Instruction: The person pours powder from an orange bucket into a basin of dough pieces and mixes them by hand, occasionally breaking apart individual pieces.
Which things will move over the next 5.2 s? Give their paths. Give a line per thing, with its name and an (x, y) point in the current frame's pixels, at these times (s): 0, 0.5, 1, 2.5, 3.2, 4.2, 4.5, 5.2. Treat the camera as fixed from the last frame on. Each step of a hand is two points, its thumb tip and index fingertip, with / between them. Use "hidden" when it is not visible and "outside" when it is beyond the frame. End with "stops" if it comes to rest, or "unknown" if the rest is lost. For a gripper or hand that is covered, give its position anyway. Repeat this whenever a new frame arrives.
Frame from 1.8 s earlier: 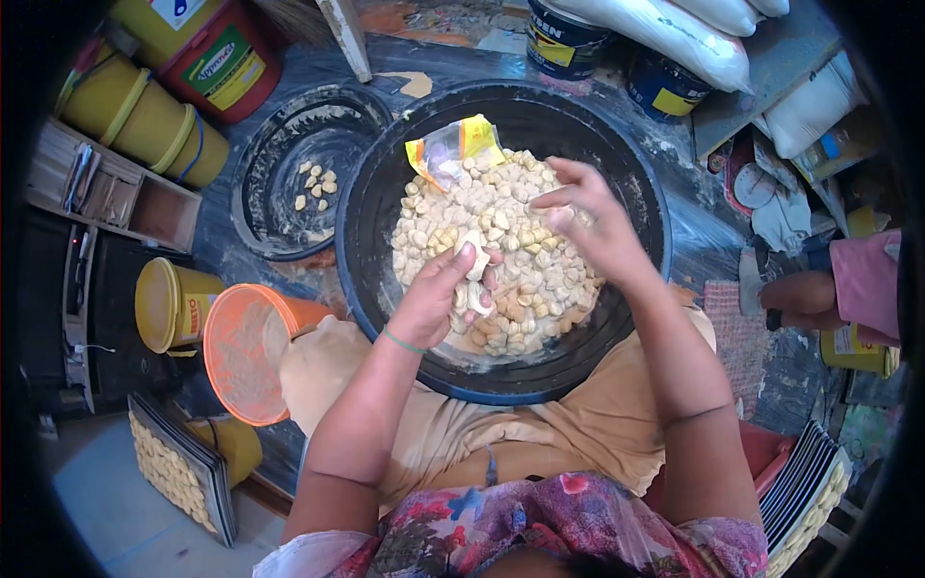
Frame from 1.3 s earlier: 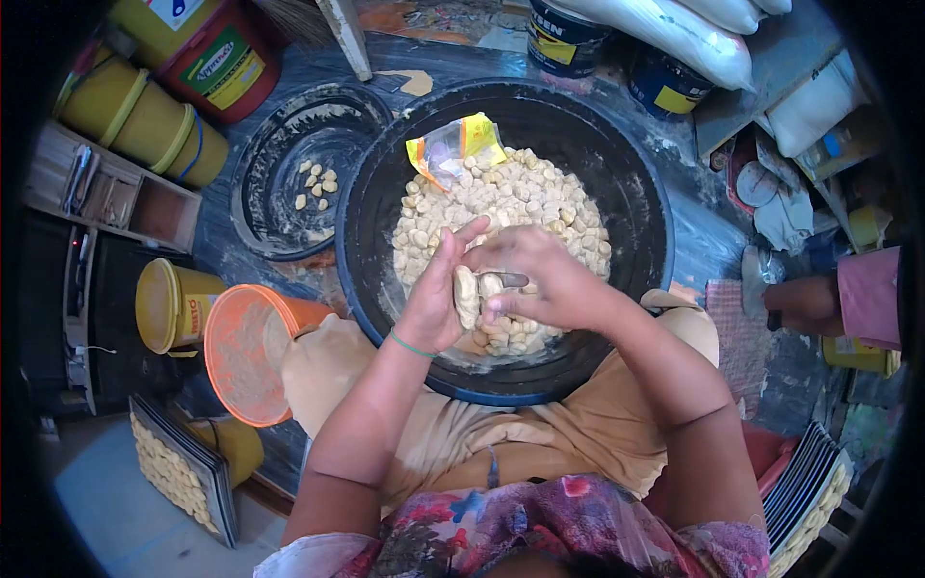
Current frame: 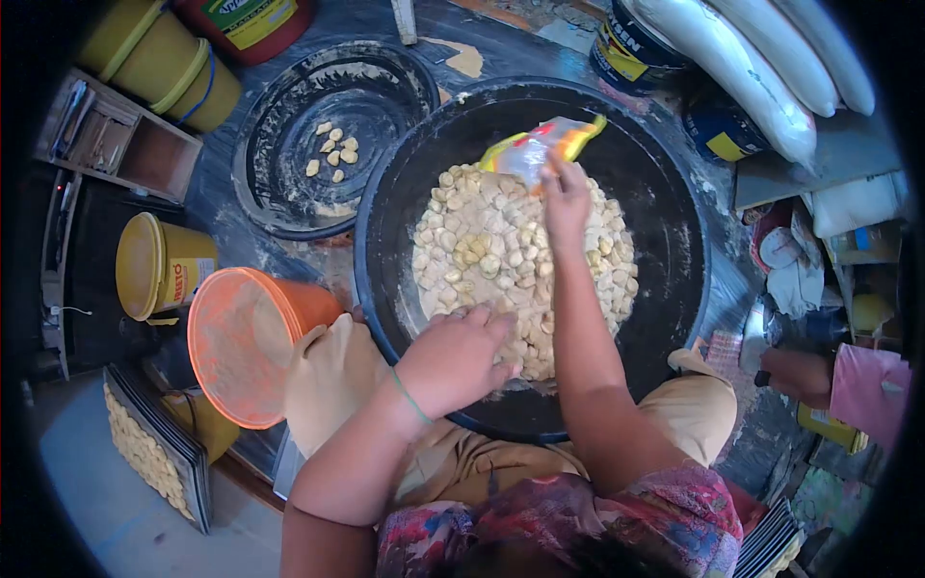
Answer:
yellow plastic packet: (541, 149) (724, 266) hidden hidden hidden hidden hidden hidden
clump of dough pieces: hidden hidden hidden hidden (529, 352) (502, 344) (496, 340) (518, 306)
left hand: (510, 367)/(503, 321) (491, 386)/(479, 338) (489, 353)/(470, 312) (493, 321)/(483, 317) (545, 370)/(546, 350) (510, 324)/(529, 284) (499, 294)/(512, 281) (512, 289)/(501, 271)
right hand: (544, 174)/(549, 156) (727, 311)/(732, 298) (682, 334)/(695, 319) (475, 339)/(487, 318) (551, 343)/(542, 302) (538, 325)/(535, 294) (516, 331)/(521, 314) (527, 304)/(527, 279)

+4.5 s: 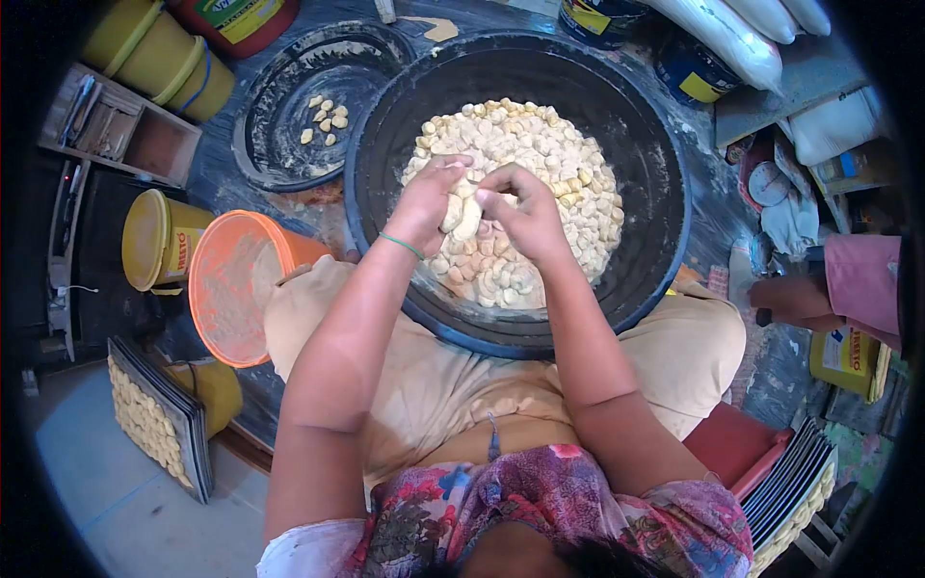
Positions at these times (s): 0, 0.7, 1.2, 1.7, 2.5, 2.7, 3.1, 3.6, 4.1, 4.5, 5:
clump of dough pieces: (464, 211) (481, 175) (473, 187) (453, 167) (482, 205) (481, 191) (479, 184) (478, 170) (439, 148) (441, 145) (463, 206)
left hand: (461, 164)/(475, 159) (468, 147)/(459, 141) (481, 167)/(470, 146) (463, 163)/(451, 159) (491, 164)/(497, 171) (482, 158)/(485, 160) (470, 152)/(458, 141) (478, 152)/(471, 140) (448, 134)/(448, 131) (451, 162)/(457, 149) (459, 222)/(466, 196)
right hand: (481, 196)/(484, 183) (490, 175)/(490, 161) (486, 187)/(485, 161) (498, 180)/(498, 179) (505, 192)/(503, 175) (502, 193)/(509, 168) (493, 189)/(500, 154) (485, 190)/(494, 153) (535, 163)/(551, 131) (517, 167)/(518, 160) (504, 279)/(506, 250)

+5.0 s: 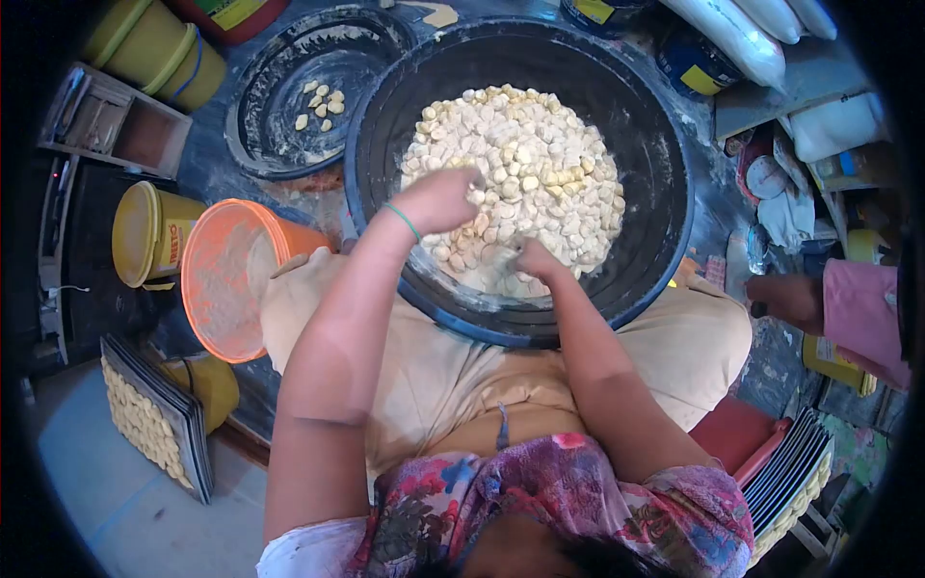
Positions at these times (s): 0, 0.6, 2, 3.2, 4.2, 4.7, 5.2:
clump of dough pieces: (474, 194) (505, 160) (491, 169) (525, 160) hidden hidden hidden
left hand: (470, 210)/(476, 184) (497, 152)/(503, 157) (502, 167)/(499, 160) (492, 161)/(489, 144) (458, 175)/(468, 152) (471, 197)/(465, 179) (493, 154)/(492, 145)
right hand: (508, 267)/(510, 238) (562, 151)/(563, 151) (511, 162)/(501, 150) (532, 156)/(532, 148) (482, 270)/(476, 253) (464, 244)/(468, 218) (547, 145)/(543, 144)

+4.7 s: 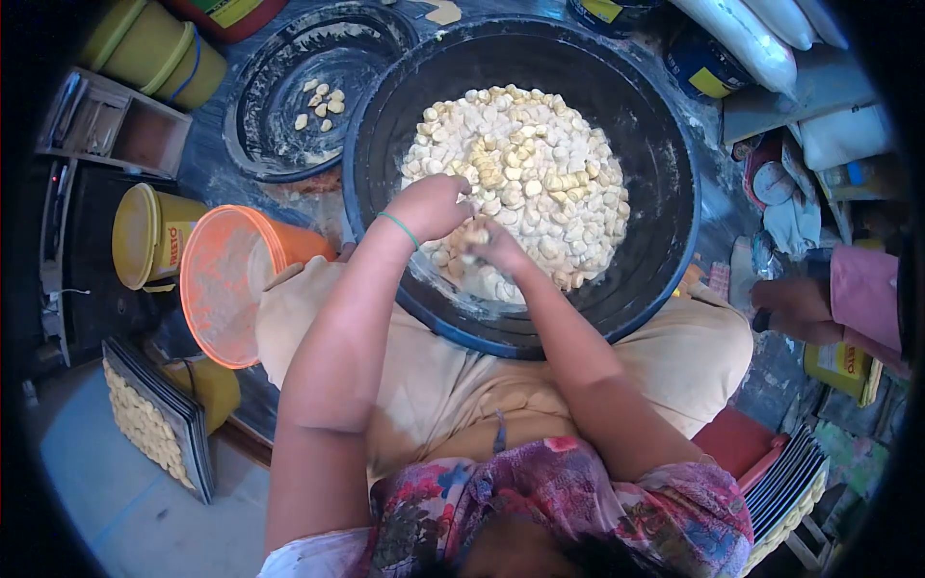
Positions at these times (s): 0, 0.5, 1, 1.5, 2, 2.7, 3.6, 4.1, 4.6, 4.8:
clump of dough pieces: hidden hidden hidden hidden (502, 160) (522, 170) (494, 166) (496, 190) (491, 158) (413, 126)
left hand: (471, 209)/(465, 190) (493, 169)/(493, 157) (491, 157)/(485, 154) (450, 182)/(440, 169) (512, 155)/(510, 147) (523, 162)/(524, 169) (497, 147)/(502, 143) (514, 174)/(512, 132) (469, 116)/(474, 94) (415, 91)/(430, 90)
right hand: (464, 253)/(469, 227) (551, 157)/(547, 154) (554, 148)/(531, 147) (481, 185)/(486, 163) (516, 167)/(521, 132) (576, 152)/(563, 137) (647, 150)/(623, 141) (606, 146)/(600, 128) (515, 183)/(510, 148) (570, 162)/(563, 153)

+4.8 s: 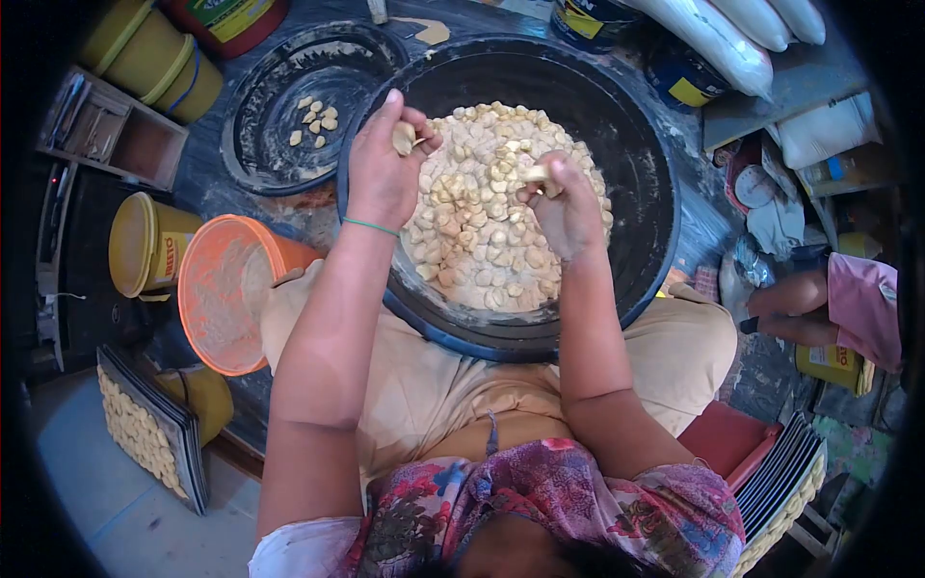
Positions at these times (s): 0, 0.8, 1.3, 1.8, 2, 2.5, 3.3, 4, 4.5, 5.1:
clump of dough pieces: hidden hidden (472, 191) (478, 168) (476, 170) (468, 164) (495, 178) (465, 190) (473, 196) (530, 173)
left hand: (408, 105)/(421, 105) (433, 189)/(421, 175) (474, 191)/(463, 174) (476, 171)/(508, 161) (468, 162)/(503, 150) (479, 169)/(504, 153) (505, 183)/(506, 153) (480, 159)/(499, 171) (473, 151)/(505, 175) (437, 120)/(453, 137)
right hand: (548, 168)/(542, 160) (439, 194)/(441, 169) (479, 210)/(481, 185) (512, 208)/(531, 171) (574, 183)/(570, 172) (515, 198)/(529, 160) (508, 197)/(517, 164) (617, 168)/(609, 150) (591, 165)/(576, 145) (541, 177)/(545, 149)

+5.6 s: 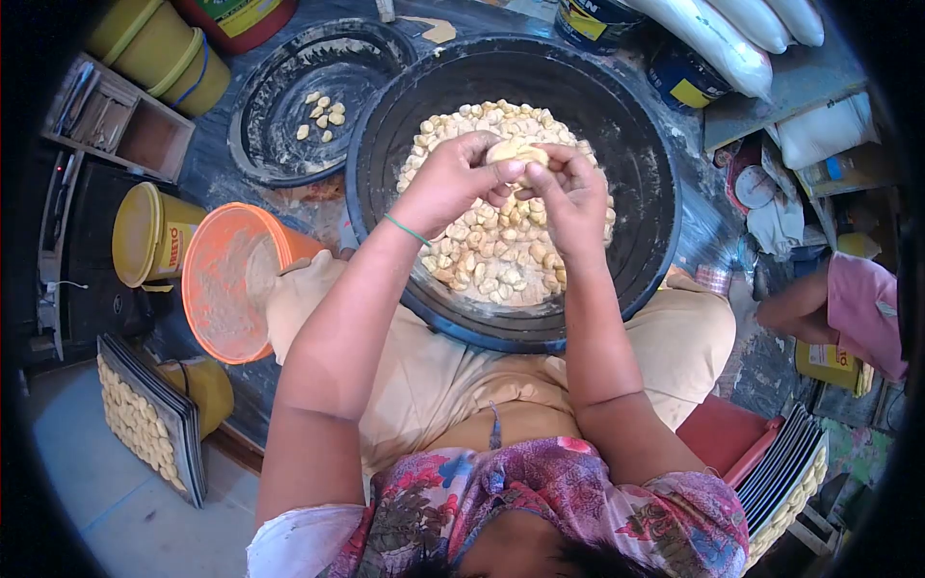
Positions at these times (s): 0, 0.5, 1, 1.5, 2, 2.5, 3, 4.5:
pile of floured dough pieces: (506, 205) (506, 198) (503, 197) (508, 188) (510, 198) (502, 188) (498, 188) (507, 200)
left hand: (521, 162)/(517, 159) (442, 177)/(453, 137) (435, 185)/(424, 166) (481, 187)/(467, 163) (463, 173)/(454, 163) (433, 184)/(418, 179) (486, 239)/(477, 214) (461, 278)/(463, 265)
right hand: (536, 163)/(538, 145) (509, 202)/(515, 182) (552, 171)/(563, 155) (488, 180)/(492, 173) (522, 213)/(533, 213) (486, 182)/(489, 155) (498, 181)/(497, 159) (469, 277)/(471, 254)

